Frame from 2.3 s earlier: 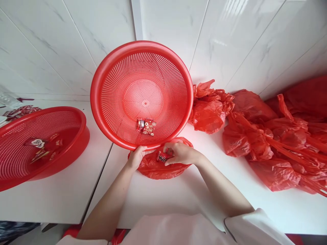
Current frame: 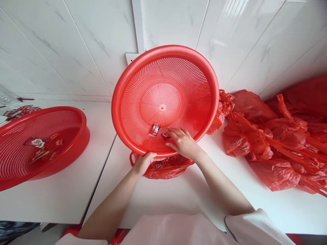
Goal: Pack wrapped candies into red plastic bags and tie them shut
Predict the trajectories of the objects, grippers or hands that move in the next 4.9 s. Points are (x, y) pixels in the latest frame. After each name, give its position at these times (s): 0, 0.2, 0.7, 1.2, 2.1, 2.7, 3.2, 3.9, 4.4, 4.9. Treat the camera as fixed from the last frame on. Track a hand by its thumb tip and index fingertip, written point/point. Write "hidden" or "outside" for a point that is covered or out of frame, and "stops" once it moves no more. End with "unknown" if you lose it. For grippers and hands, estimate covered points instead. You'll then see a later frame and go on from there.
red plastic colander basket: (165, 101) (165, 104) (156, 100) (161, 100) (129, 91) (146, 84) (180, 73) (169, 77) outside (14, 166)
red plastic colander basket: (39, 144) (39, 144) (39, 144) (39, 144) (39, 144) (39, 144) (19, 150) (116, 120) (135, 115) (135, 115)
red and white wrapped candy: (167, 135) (165, 144) (168, 141) (165, 161) hidden hidden hidden hidden hidden hidden
dark red and white wrapped candy: (154, 130) (154, 130) (154, 130) (162, 136) (163, 160) stops
left hand: (157, 152)/(162, 145) (157, 152)/(162, 145) (154, 149)/(158, 145) (155, 151)/(159, 145) (142, 143)/(144, 134) (119, 138)/(124, 133) (76, 155)/(48, 160) (121, 134)/(110, 130) unknown
right hand: (168, 143)/(166, 134) (167, 150)/(162, 143) (171, 142)/(170, 137) (167, 141)/(163, 134) (167, 147)/(161, 144) (175, 134)/(180, 127) (196, 124)/(204, 115) (195, 127)/(203, 117) (107, 185)/(105, 168) (67, 176)/(73, 154)

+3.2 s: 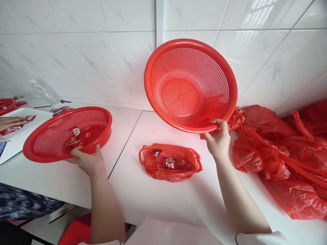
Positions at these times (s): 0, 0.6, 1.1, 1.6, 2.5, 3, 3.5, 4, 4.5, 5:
red plastic colander basket: (190, 86) (181, 89) (50, 177) (64, 145) (69, 127) stops
red plastic colander basket: (69, 134) (134, 120) (150, 117) stops
red plastic bag: (171, 163) (171, 163) (171, 163) (171, 163) (171, 162) (185, 147) (180, 148) (173, 145) (183, 142) (180, 148)
left hand: (100, 146)/(81, 146) (136, 133)/(128, 129) unknown
right hand: (203, 130)/(211, 123) (202, 133)/(209, 124) (124, 168)/(124, 155) (92, 161)/(98, 145) (198, 160)/(198, 149) (228, 122)/(233, 116) (191, 134)/(183, 125) (191, 147)/(186, 148) (185, 130)/(178, 119) (186, 130)/(184, 122)

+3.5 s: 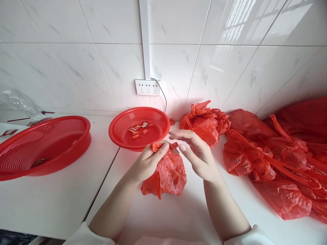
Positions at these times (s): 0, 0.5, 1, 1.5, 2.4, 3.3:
red plastic bag: (166, 171) (160, 166) (170, 161) (166, 170) (182, 156) (181, 175)
left hand: (170, 144)/(177, 152) (161, 135)/(170, 139) (165, 152)/(176, 145) (166, 147)/(177, 142) (140, 134)/(149, 128) (159, 145)/(160, 143)
right hand: (180, 148)/(171, 139) (182, 160)/(176, 163) (174, 142)/(167, 130) (175, 142)/(174, 134) (233, 123)/(220, 131) (176, 178)/(167, 159)

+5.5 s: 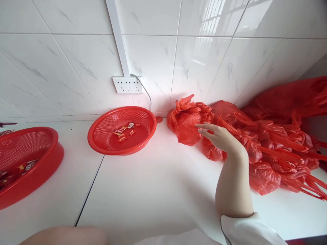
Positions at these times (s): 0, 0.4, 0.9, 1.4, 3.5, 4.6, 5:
red plastic bag: hidden hidden hidden hidden (199, 109) (174, 158) (174, 157)
bundle of crumpled red plastic bags: (189, 120) (189, 119) (190, 124) (190, 122) (188, 132) (183, 122) (183, 122)
right hand: (202, 129)/(197, 126) (198, 130)/(199, 116) (196, 124)/(192, 118) (198, 124)/(192, 119) (221, 122)/(239, 95) unknown

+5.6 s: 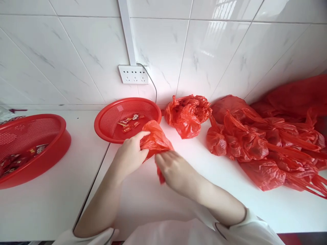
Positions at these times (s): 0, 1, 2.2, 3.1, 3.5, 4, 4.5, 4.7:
red plastic bag: (156, 143) (173, 159) (167, 166) (156, 162) stops
left hand: (142, 150)/(151, 134) (173, 163)/(175, 161) (147, 172)/(149, 180) (151, 165)/(156, 157) (151, 170)/(148, 155) (152, 173)/(157, 155) (151, 174)/(151, 147) (150, 174)/(152, 149)
right hand: (164, 169)/(160, 171) (178, 154)/(197, 160) (167, 168)/(163, 171) (165, 165)/(161, 165) (167, 171)/(166, 167) (165, 174)/(161, 148) stops

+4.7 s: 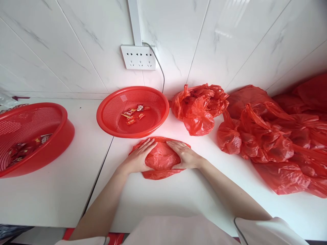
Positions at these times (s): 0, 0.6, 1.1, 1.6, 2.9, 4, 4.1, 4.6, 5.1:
red plastic colander basket: (133, 112) (133, 112) (133, 112) (132, 107) (149, 93) (155, 95) (160, 95) (152, 95) (151, 93)
red plastic bag: (160, 157) (160, 157) (163, 165) (170, 178) stops
small red candy with gold lettering: hidden hidden hidden hidden (172, 145) (180, 164) stops
left hand: (156, 169)/(158, 143) (152, 168)/(157, 144) (133, 132)/(143, 138) (140, 140)/(140, 138) (149, 148)/(152, 144) (152, 149)/(156, 143) (153, 150)/(158, 145) (149, 148)/(154, 142) (147, 147)/(150, 142)
right hand: (173, 170)/(167, 142) (172, 170)/(165, 144) (175, 154)/(169, 149) (178, 140)/(172, 137) (174, 150)/(169, 147) (170, 147)/(166, 144) (165, 150)/(160, 137) (166, 151)/(160, 141) (171, 148)/(166, 141)

